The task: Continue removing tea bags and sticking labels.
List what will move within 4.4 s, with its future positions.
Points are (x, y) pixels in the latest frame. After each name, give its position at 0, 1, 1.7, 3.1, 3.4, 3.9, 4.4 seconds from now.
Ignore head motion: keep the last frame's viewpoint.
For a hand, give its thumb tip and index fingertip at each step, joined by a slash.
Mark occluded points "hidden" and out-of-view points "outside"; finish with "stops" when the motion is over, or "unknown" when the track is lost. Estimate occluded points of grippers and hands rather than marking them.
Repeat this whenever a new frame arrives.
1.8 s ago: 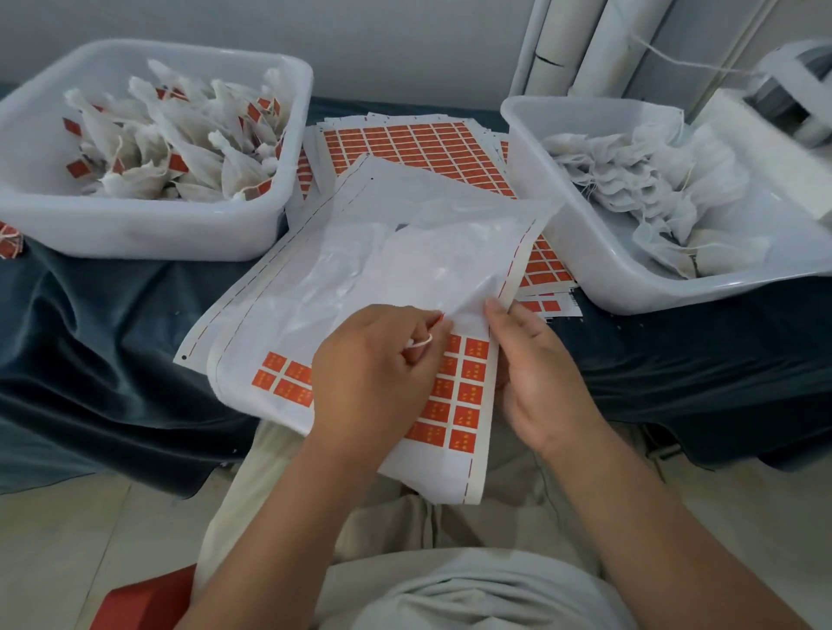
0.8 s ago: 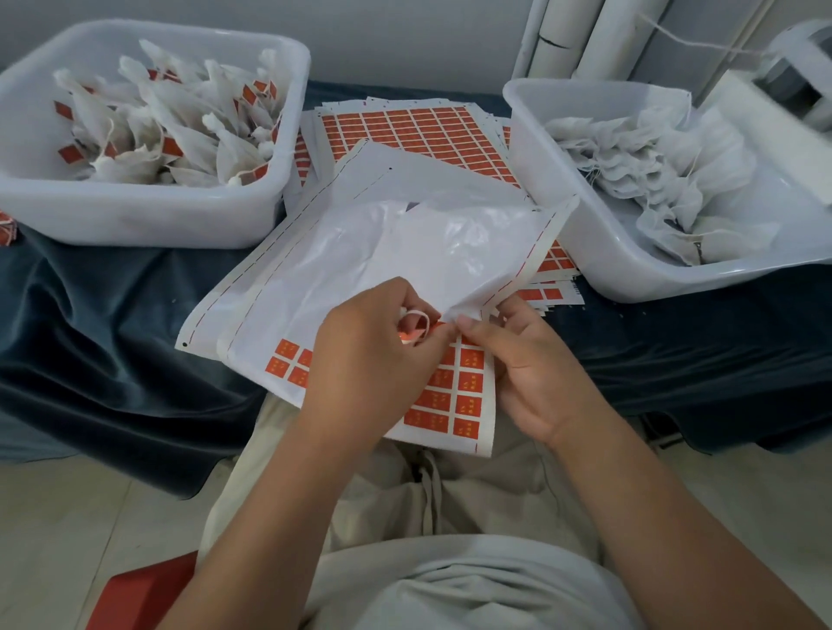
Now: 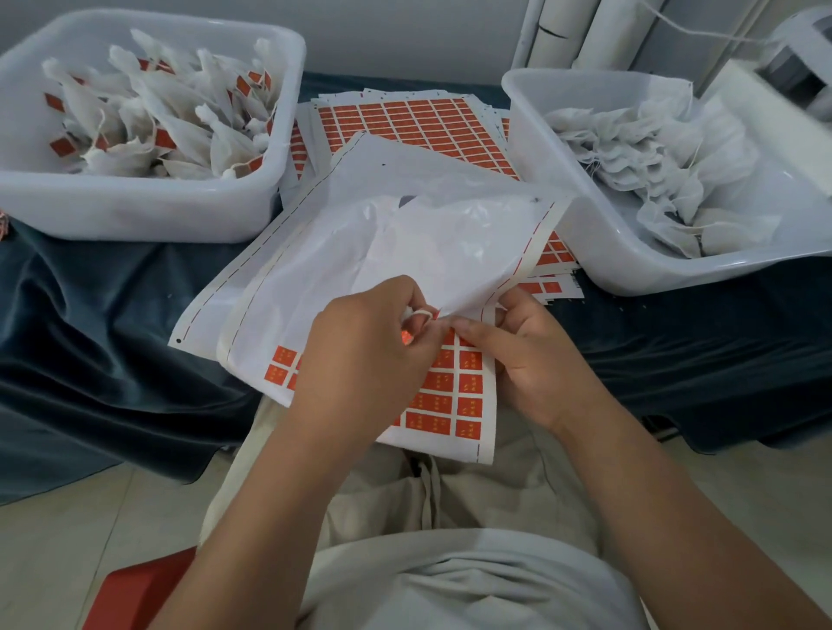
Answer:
partly used sheet of red labels: (397, 270) (393, 302) (409, 265) stops
white tea bag with string: (416, 317) (327, 282) (399, 295) (400, 314) (395, 310) (400, 309) (399, 317)
small red sticker label: (426, 325) (387, 275) (463, 309) (459, 307) (451, 307) (454, 310) (457, 333)
left hand: (450, 309)/(425, 324) (363, 257)/(343, 308) (428, 270)/(426, 312) (445, 286)/(457, 304) (436, 283)/(441, 310) (429, 283)/(451, 314) (446, 299)/(448, 307)
right hand: (456, 320)/(456, 291) (482, 297)/(526, 251) (464, 291)/(460, 299) (478, 269)/(442, 284) (466, 293)/(448, 301) (469, 290)/(454, 312) (466, 300)/(454, 318)

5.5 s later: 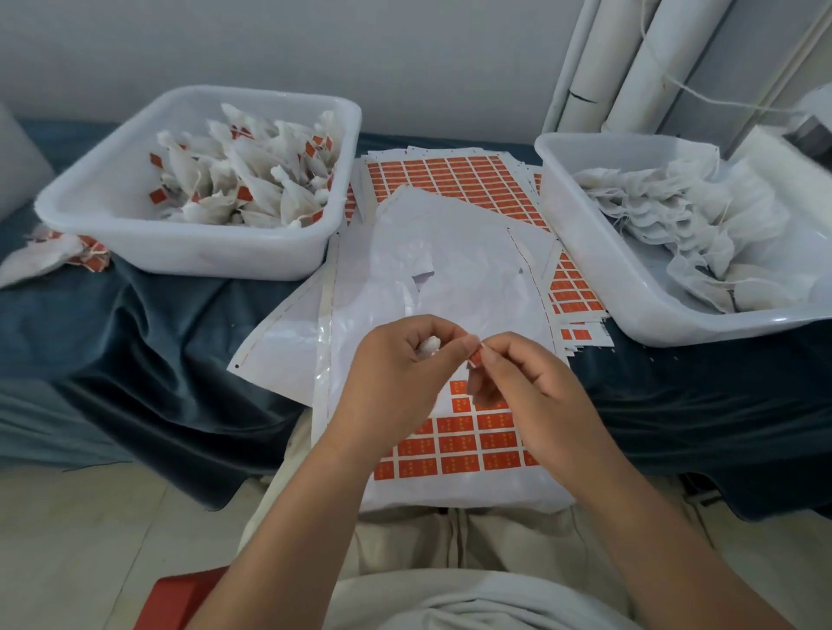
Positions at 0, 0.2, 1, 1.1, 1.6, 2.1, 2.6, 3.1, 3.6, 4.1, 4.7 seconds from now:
white tea bag with string: (429, 346) (377, 299) (272, 110) (277, 139) hidden hidden hidden hidden hidden hidden hidden
white tea bag with string: (699, 283) (699, 283) (699, 283) (699, 283) (699, 283) (681, 258) (661, 230) (501, 323) (461, 365) (485, 335) (469, 363)
small red sticker label: (476, 355) (420, 299) hidden hidden hidden hidden hidden hidden hidden hidden hidden
left hand: (468, 332)/(473, 347) (412, 286)/(417, 305) (278, 89)/(276, 90) (287, 127)/(269, 131) (302, 35)/(303, 75) (492, 329)/(475, 370) (479, 328)/(474, 370) (500, 324)/(470, 260) (482, 330)/(472, 318) (521, 329)/(508, 305) (470, 306)/(506, 300)
right hand: (483, 352)/(466, 370) (486, 350)/(468, 385) (457, 364)/(453, 408) (453, 377)/(454, 411) (489, 342)/(479, 381) (674, 249)/(667, 277) (696, 217)/(689, 214) (538, 299)/(527, 278) (505, 330)/(501, 320) (488, 337)/(477, 341) (506, 332)/(505, 350)

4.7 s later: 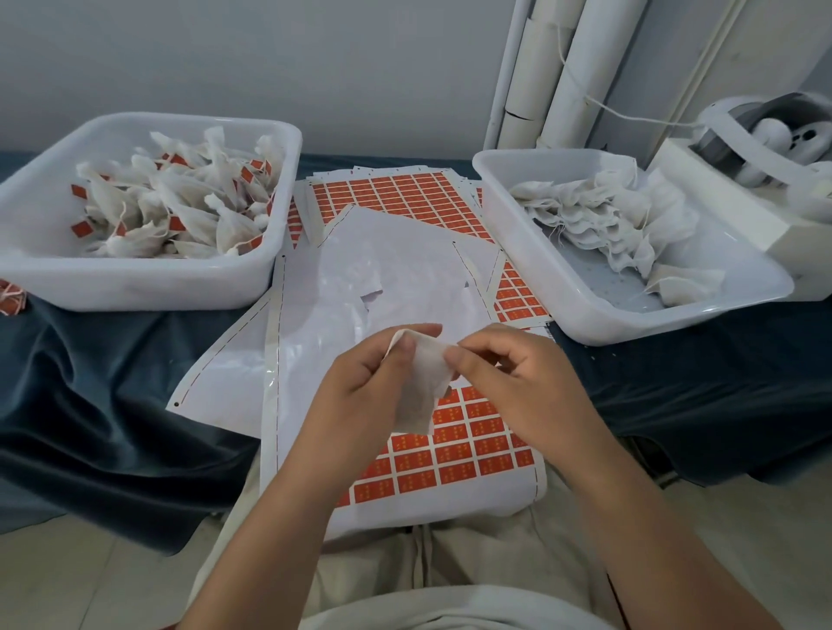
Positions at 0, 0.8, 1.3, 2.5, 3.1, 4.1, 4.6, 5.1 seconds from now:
white tea bag with string: (419, 379) (408, 412) (429, 409) (439, 411) (407, 403) (395, 409) (396, 424) (383, 420)
left hand: (409, 325)/(441, 317) (415, 340)/(440, 380) (456, 403)/(456, 420) (436, 389)/(424, 440) (427, 371)/(431, 389) (419, 362)/(434, 392) (430, 374)/(426, 421) (415, 365)/(410, 407)
right hand: (448, 347)/(448, 364) (493, 323)/(519, 356) (517, 310)/(514, 342) (439, 387)/(449, 389) (442, 367)/(433, 363) (440, 375)/(431, 397) (453, 384)/(440, 392) (432, 375)/(429, 376)

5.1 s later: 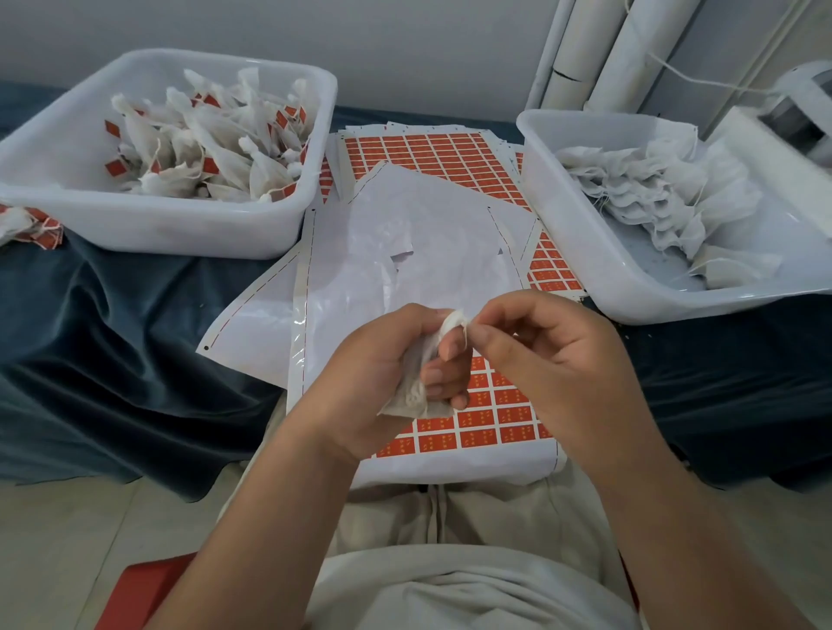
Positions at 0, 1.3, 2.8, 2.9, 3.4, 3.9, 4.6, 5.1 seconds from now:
white tea bag with string: (421, 373) (424, 370) (435, 363) (435, 360) (451, 356) (435, 347) (436, 353) (441, 358)
left hand: (452, 323)/(447, 364) (451, 318)/(451, 363) (460, 306)/(461, 369) (450, 305)/(463, 364) (468, 315)/(484, 370) (428, 319)/(438, 392) (452, 299)/(475, 342) (461, 301)/(469, 362)
right hand: (471, 333)/(470, 333) (465, 349)/(465, 355) (474, 330)/(463, 347) (480, 335)/(472, 352) (488, 348)/(493, 379) (498, 376)/(492, 386) (469, 329)/(462, 344) (477, 329)/(477, 368)

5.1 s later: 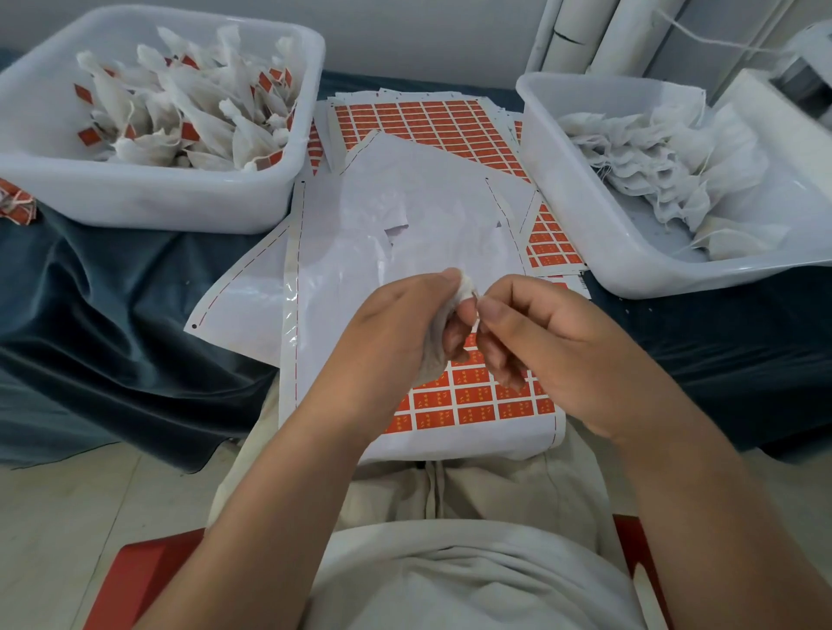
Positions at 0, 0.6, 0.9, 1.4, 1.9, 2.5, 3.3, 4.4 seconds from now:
partly used sheet of red labels: (416, 265) (416, 265) (416, 265) (416, 265) (416, 265) (400, 278) (386, 266) (390, 270)
white tea bag with string: (438, 333) (446, 337) (441, 337) (430, 287) (455, 352) (599, 414) (579, 400) (532, 373)
left hand: (459, 273)/(467, 337) (465, 259)/(473, 321) (465, 264)/(466, 303) (447, 257)/(459, 288) (481, 279)/(487, 305) (452, 345)/(450, 301) (427, 323)/(425, 289) (489, 326)/(482, 311)
right hand: (475, 302)/(475, 343) (503, 297)/(521, 334) (491, 301)/(507, 336) (525, 267)/(540, 297) (563, 256)/(583, 272) (536, 312)/(526, 338) (521, 302)/(490, 319) (499, 297)/(493, 340)

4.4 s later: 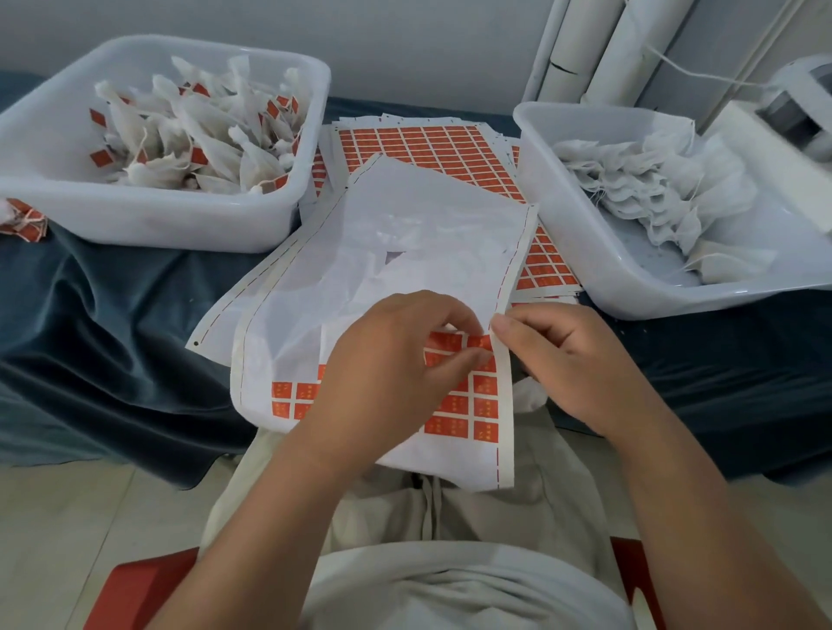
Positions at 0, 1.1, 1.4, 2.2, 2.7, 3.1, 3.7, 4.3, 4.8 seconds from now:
partly used sheet of red labels: (390, 296) (391, 301) (386, 300) (357, 319) stops
white tea bag with string: (528, 395) (530, 400) (527, 412) (591, 388) (529, 389) (512, 397) (609, 330) (473, 423) (460, 413)
small red sticker label: (446, 340) (465, 351) (462, 346) (437, 303) (461, 299) (463, 307) (447, 307) (490, 324) (490, 320)
left hand: (486, 348)/(479, 333) (477, 351)/(469, 348) (484, 349)/(482, 319) (435, 293)/(432, 290) (450, 293)/(454, 300) (453, 293)/(474, 301) (434, 283)/(451, 298) (480, 306)/(491, 322) (481, 308)/(485, 319)
right hand: (495, 320)/(489, 362) (487, 328)/(490, 370) (491, 322)/(530, 354) (573, 279)/(548, 294) (501, 295)/(492, 297) (498, 303)/(477, 308) (638, 251)/(612, 257) (523, 290)/(500, 297) (512, 291)/(495, 293)

